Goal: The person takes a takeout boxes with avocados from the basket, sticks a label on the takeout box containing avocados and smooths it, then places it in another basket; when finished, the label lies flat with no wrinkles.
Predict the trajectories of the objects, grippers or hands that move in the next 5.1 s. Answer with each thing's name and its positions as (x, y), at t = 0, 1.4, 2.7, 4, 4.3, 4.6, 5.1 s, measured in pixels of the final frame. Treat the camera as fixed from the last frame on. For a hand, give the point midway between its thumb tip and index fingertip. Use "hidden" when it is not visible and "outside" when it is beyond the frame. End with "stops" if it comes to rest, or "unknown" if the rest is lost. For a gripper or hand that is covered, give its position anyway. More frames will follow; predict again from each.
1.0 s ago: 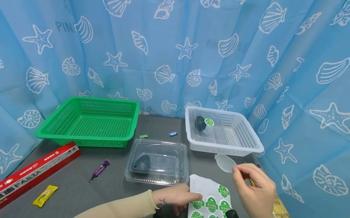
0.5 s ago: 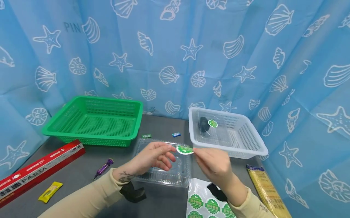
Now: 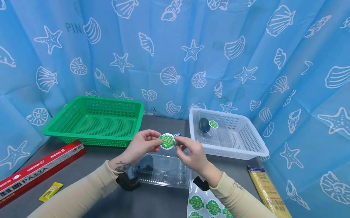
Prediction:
round green label sticker: (167, 141) (162, 158) stops
left hand: (165, 139) (163, 159) (144, 165) (109, 134) stops
right hand: (177, 142) (167, 159) (191, 161) (196, 156) (187, 157) (182, 160) (184, 162)

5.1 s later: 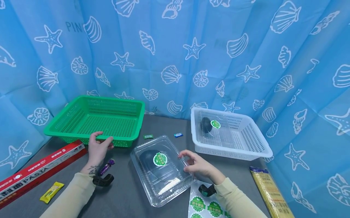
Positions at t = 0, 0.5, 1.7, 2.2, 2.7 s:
clear takeout box with avocado: (162, 169) (177, 149) (256, 129) (250, 130) hidden
round green label sticker: (160, 160) (177, 137) (257, 120) (250, 123) hidden
right hand: (185, 163) (205, 146) (281, 128) (272, 127) unknown

